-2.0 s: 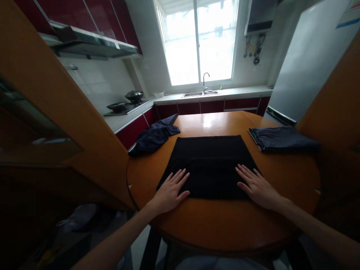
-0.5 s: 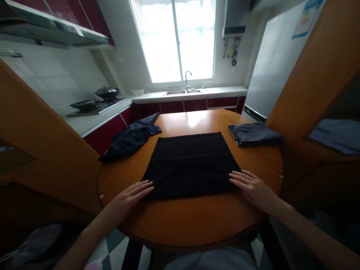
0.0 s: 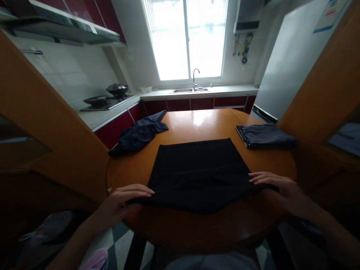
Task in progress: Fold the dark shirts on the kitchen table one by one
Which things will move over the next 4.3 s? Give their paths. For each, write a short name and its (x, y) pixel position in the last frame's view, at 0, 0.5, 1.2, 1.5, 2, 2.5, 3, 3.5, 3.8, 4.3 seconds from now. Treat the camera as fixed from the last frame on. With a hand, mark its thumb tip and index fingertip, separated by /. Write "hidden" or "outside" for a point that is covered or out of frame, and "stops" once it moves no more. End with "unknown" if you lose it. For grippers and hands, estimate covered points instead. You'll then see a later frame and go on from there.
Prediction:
black garment: (197, 176) (198, 157) (197, 160) (198, 159) (198, 159) (197, 159) (198, 160) (197, 158) (194, 128) (199, 152)
left hand: (141, 202)/(151, 198) (157, 145)/(157, 149) (162, 148)/(160, 149) (193, 151)/(195, 144) (175, 153)/(174, 146) (167, 147)/(166, 149) (171, 149)/(165, 150) (168, 148)/(166, 147) (163, 124)/(161, 123) (164, 166)/(165, 167)
right hand: (262, 189)/(254, 186) (234, 134)/(233, 134) (224, 138)/(224, 137) (201, 149)/(198, 141) (216, 147)/(217, 140) (224, 141)/(223, 139) (220, 143)/(223, 142) (222, 141)/(222, 141) (223, 119)/(223, 118) (239, 159)/(234, 160)

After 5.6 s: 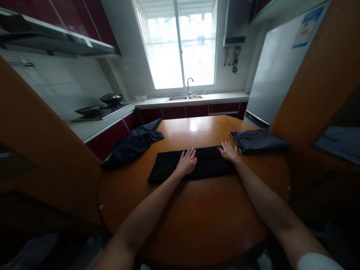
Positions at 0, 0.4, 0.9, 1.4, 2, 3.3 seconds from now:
left hand: (196, 158)/(197, 150) (197, 159)/(197, 151) (172, 160)/(168, 154) (199, 158)/(197, 150) stops
right hand: (218, 147)/(222, 142) (199, 158)/(199, 150) (203, 155)/(204, 148) (203, 154)/(204, 147) (203, 155)/(205, 148) (219, 146)/(225, 142)

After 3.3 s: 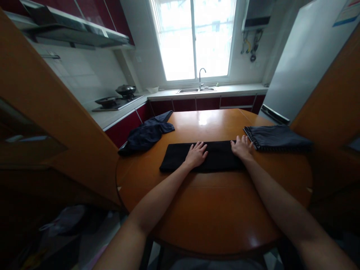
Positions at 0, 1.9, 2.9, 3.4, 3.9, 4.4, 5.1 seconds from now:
black garment: (209, 157) (209, 156) (206, 157) (194, 156) (198, 157) (192, 151) (183, 152)
left hand: (208, 152)/(207, 145) (206, 151)/(207, 145) (207, 146)/(210, 142) (209, 148)/(211, 139) (211, 150)/(208, 138) (196, 135)/(192, 124) (174, 144)/(172, 134)
right hand: (231, 140)/(237, 136) (237, 146)/(241, 147) (223, 137)/(223, 130) (210, 150)/(208, 141) (223, 141)/(219, 139) (205, 150)/(202, 142) (204, 166)/(194, 149)

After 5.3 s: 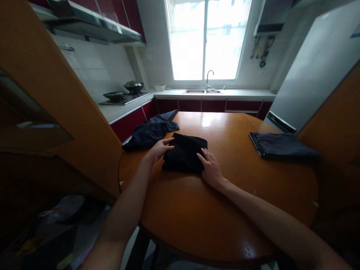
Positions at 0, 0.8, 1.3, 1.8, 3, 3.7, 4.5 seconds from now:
left hand: (176, 147)/(175, 138) (170, 155)/(174, 143) (171, 153)/(174, 145) (175, 150)/(175, 145) (175, 148)/(177, 141) (186, 150)/(186, 144) unknown
right hand: (206, 169)/(197, 154) (204, 171)/(195, 159) (204, 171)/(194, 160) (207, 144)/(205, 138) (200, 142)/(200, 142) (208, 138)/(207, 138) (207, 168)/(192, 162)

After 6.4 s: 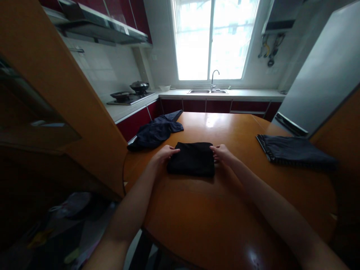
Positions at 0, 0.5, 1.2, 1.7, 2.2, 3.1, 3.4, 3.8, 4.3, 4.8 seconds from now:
black garment: (192, 159) (193, 158) (208, 141) (298, 160) (344, 137) (293, 145) (292, 145) (293, 145) (291, 147) (291, 147)
left hand: (183, 151)/(178, 153) (182, 150)/(183, 139) (188, 137)/(185, 125) (266, 146)/(273, 132) (306, 129)/(313, 115) (274, 138)/(267, 128) (275, 139)/(268, 129) (278, 140)/(275, 133) (286, 140)/(278, 133) (277, 159)/(283, 151)
right hand: (207, 147)/(212, 150) (205, 146)/(208, 149) (230, 137)/(228, 132) (334, 165)/(335, 154) outside (303, 133)/(307, 135) (305, 135)/(309, 138) (307, 135)/(311, 133) (293, 132)/(295, 130) (281, 131)/(280, 128)

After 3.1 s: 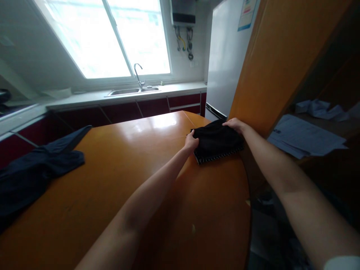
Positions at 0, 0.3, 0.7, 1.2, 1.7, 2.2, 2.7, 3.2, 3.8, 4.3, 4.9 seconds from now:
navy blue garment: (35, 171) (35, 171) (35, 171) (35, 171) (35, 171) (35, 171) (35, 171) (35, 171) (35, 171) (38, 184) (33, 186)
left hand: (202, 138)/(194, 128) (201, 140)/(194, 130) (203, 141)/(200, 133) (210, 138)/(204, 131) (203, 168)/(207, 155) (127, 192)/(132, 179) (129, 207)/(135, 190) (129, 209)/(135, 194) (44, 210)/(47, 199) outside outside
right hand: (221, 126)/(224, 127) (223, 127)/(226, 129) (224, 127)/(226, 124) (214, 126)/(217, 123) (202, 132)/(202, 127) (139, 186)/(138, 176) (133, 205)/(133, 191) (136, 204)/(135, 193) stops

